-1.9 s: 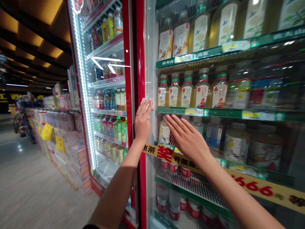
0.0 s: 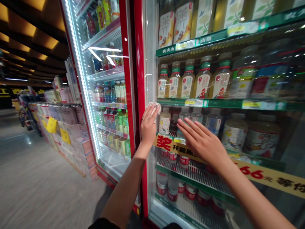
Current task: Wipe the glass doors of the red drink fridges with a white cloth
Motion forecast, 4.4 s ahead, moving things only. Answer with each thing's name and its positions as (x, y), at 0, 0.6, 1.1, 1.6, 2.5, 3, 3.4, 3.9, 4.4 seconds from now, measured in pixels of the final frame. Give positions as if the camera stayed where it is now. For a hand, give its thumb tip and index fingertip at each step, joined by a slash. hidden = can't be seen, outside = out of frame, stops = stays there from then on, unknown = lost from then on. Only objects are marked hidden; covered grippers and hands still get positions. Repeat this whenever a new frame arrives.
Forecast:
white cloth: (154, 108) (155, 109) (162, 109) (166, 109) (180, 114) (186, 117) (187, 119) (193, 120) (196, 121)
left hand: (149, 118)/(158, 106) (150, 120)/(160, 107) (156, 121)/(167, 108) (160, 121)/(172, 108) (174, 126)/(187, 113) (180, 130)/(195, 117) (182, 132)/(196, 119) (188, 133)/(203, 119) (189, 132)/(207, 120)
right hand: (187, 137)/(179, 125) (185, 138)/(179, 126) (186, 137)/(179, 126) (194, 138)/(186, 126) (209, 141)/(204, 127) (210, 141)/(203, 128) (223, 144)/(218, 130) (223, 145)/(218, 131) (235, 146)/(233, 132)

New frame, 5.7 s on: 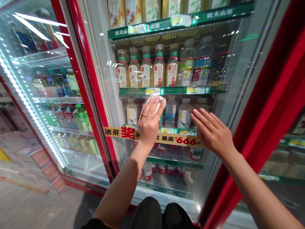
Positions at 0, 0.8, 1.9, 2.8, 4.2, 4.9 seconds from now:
white cloth: (158, 103) (172, 106) (177, 100) (186, 104) (186, 111) (206, 105)
left hand: (154, 115)/(166, 102) (168, 117)/(180, 107) (173, 114)/(187, 101) (181, 117)/(194, 106) (185, 123)/(197, 111) (197, 116)/(218, 106)
right hand: (198, 126)/(192, 115) (197, 127)/(193, 116) (212, 127)/(206, 115) (213, 131)/(208, 118) (222, 131)/(215, 120) (228, 134)/(227, 123)

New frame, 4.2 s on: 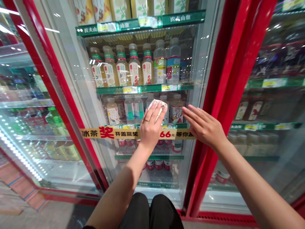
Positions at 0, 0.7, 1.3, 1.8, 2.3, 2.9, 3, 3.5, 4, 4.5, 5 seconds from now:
white cloth: (159, 106) (175, 100) (176, 93) (184, 90) (187, 93) (195, 99) (193, 98) (194, 98) (191, 98) (191, 106) (186, 106)
left hand: (159, 118)/(167, 106) (169, 111)/(183, 100) (172, 105)/(186, 94) (179, 103)/(196, 91) (183, 105)/(198, 96) (190, 110)/(203, 105) (189, 109)/(201, 103) (187, 109)/(203, 103) (185, 110)/(202, 103) (184, 116)/(200, 111) (179, 115)/(193, 111)
right hand: (190, 122)/(180, 113) (195, 125)/(190, 115) (196, 124)/(190, 115) (203, 123)/(197, 112) (202, 123)/(195, 111) (214, 124)/(208, 109) (213, 125)/(211, 110) (194, 127)/(212, 113) (188, 136)/(195, 121) (189, 137)/(193, 120) (184, 136)/(190, 122)

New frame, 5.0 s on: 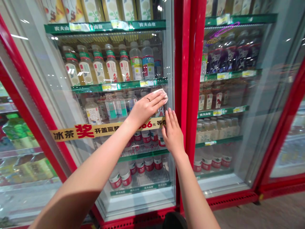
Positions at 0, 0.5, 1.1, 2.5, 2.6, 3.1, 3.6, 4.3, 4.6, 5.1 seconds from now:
white cloth: (161, 95) (158, 96) (149, 92) (138, 104) (133, 102) (124, 103) (121, 107) (110, 103) (112, 105) (105, 100)
left hand: (157, 105)/(168, 100) (154, 106)/(167, 97) (145, 105)/(158, 93) (131, 114)/(146, 105) (127, 113)/(141, 104) (117, 113)/(131, 104) (115, 118)/(128, 108) (106, 114)/(117, 103) (108, 116)/(117, 106) (101, 113)/(113, 100)
right hand: (164, 125)/(167, 109) (161, 125)/(167, 109) (153, 128)/(153, 111) (149, 128)/(148, 112) (147, 129)/(146, 113) (144, 130)/(141, 113) (140, 130)/(136, 113) (132, 133)/(126, 117) (127, 134)/(122, 118) (121, 136)/(114, 119)

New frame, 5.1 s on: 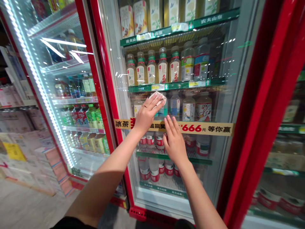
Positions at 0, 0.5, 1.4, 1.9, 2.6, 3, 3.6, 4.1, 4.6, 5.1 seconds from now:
white cloth: (159, 99) (153, 97) (144, 101) (143, 102) (144, 99) (138, 101) (131, 101) (127, 98) (120, 98) (119, 110)
left hand: (152, 109)/(167, 99) (148, 108)/(161, 95) (138, 111)/(152, 103) (138, 113)/(150, 102) (139, 111)/(151, 101) (133, 111)/(144, 101) (127, 112)/(136, 101) (123, 108)/(133, 99) (116, 107)/(125, 99) (118, 119)/(125, 109)
right hand: (166, 133)/(166, 117) (164, 133)/(164, 118) (161, 133)/(159, 118) (161, 132)/(160, 117) (160, 132)/(160, 117) (156, 134)/(155, 118) (154, 135)/(152, 120) (151, 137)/(148, 121) (149, 139)/(146, 124) (151, 140)/(147, 124)

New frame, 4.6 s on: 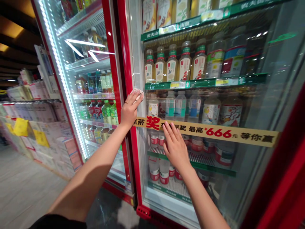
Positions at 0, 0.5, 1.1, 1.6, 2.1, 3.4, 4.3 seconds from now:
white cloth: (138, 95) (136, 107) (142, 112) (156, 113) (156, 111) (153, 114) (169, 110)
left hand: (133, 104)/(143, 95) (134, 116)/(142, 107) (139, 119)/(148, 111) (150, 121)/(162, 114) (151, 120)/(163, 111) (148, 122)/(159, 114) (161, 120)/(177, 111)
right hand: (165, 140)/(164, 124) (167, 141)/(166, 124) (168, 141)/(167, 124) (168, 141)/(166, 124) (170, 142)/(165, 125) (175, 141)/(175, 123) (178, 140)/(181, 122)

